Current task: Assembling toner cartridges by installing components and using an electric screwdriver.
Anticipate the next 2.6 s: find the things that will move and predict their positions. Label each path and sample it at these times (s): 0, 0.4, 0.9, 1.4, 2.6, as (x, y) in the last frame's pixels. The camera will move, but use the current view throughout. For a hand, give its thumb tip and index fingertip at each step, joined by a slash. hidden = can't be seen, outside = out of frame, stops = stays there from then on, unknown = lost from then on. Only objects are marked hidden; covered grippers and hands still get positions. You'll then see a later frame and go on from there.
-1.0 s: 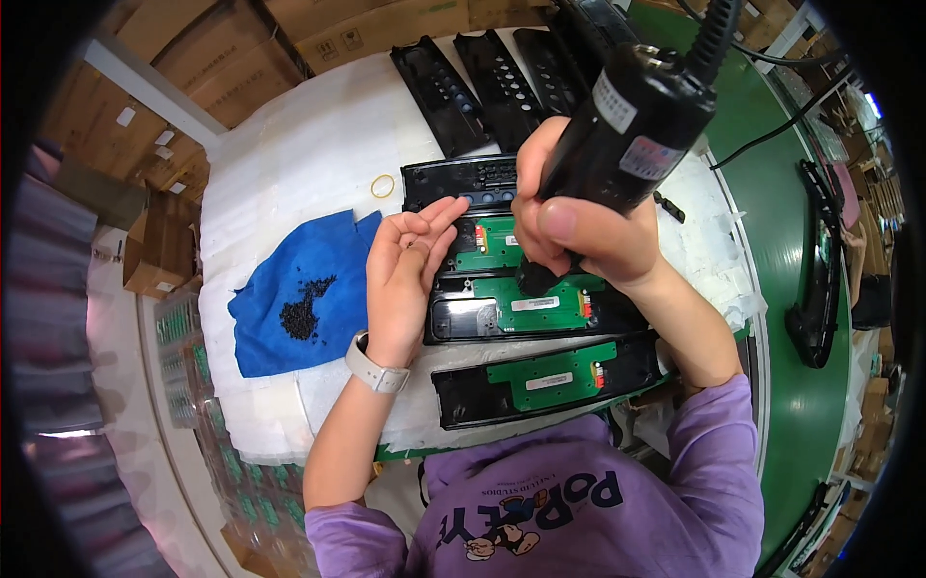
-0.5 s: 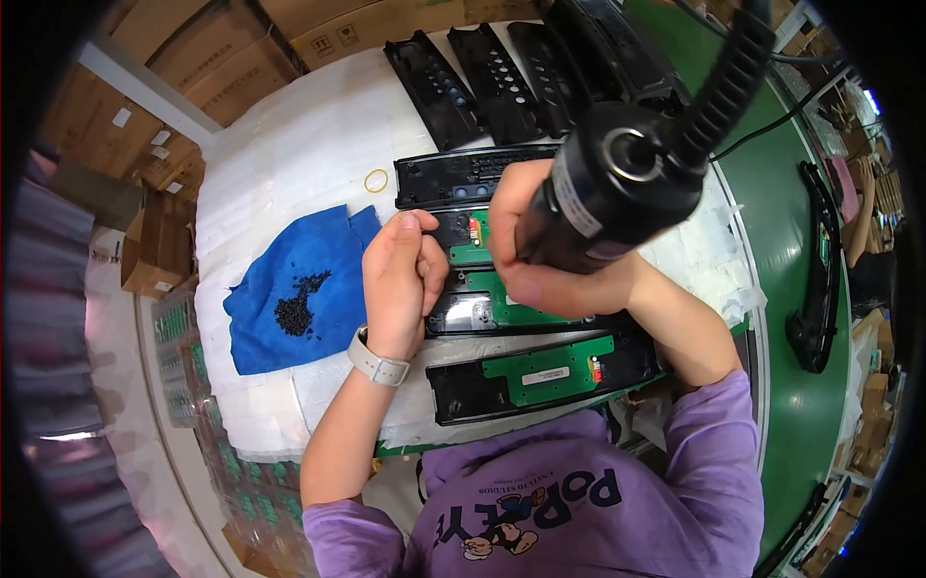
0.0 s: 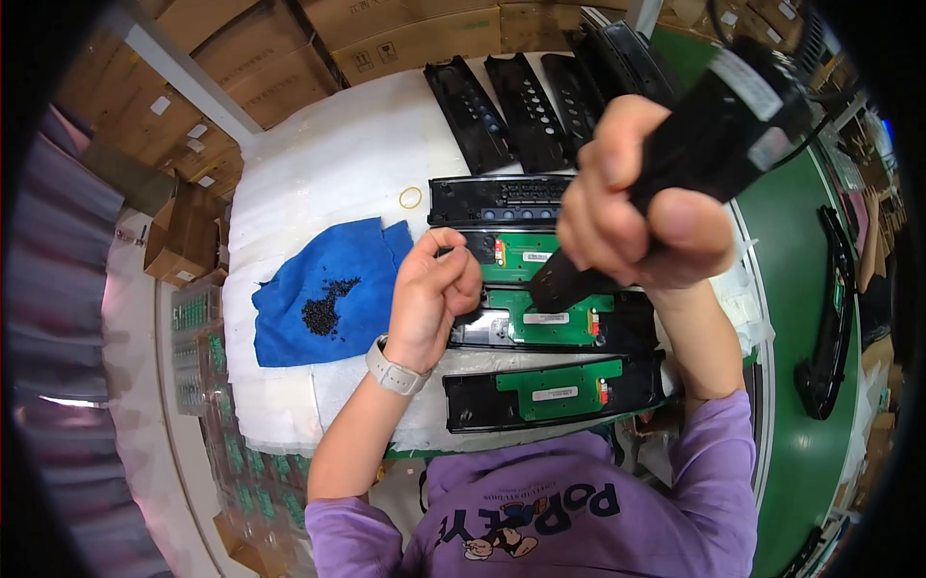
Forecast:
black electric screwdriver: (680, 166) (688, 164) (678, 180) (658, 177) (538, 178)
left hand: (463, 248)/(466, 242) (483, 250)/(511, 272) (504, 261)/(508, 308) (531, 306)/(531, 309) (414, 221)/(438, 230)
right hand: (675, 211)/(611, 159) (736, 166)/(675, 121) (745, 151)/(687, 107) (717, 143)/(661, 114) (460, 240)/(475, 210)

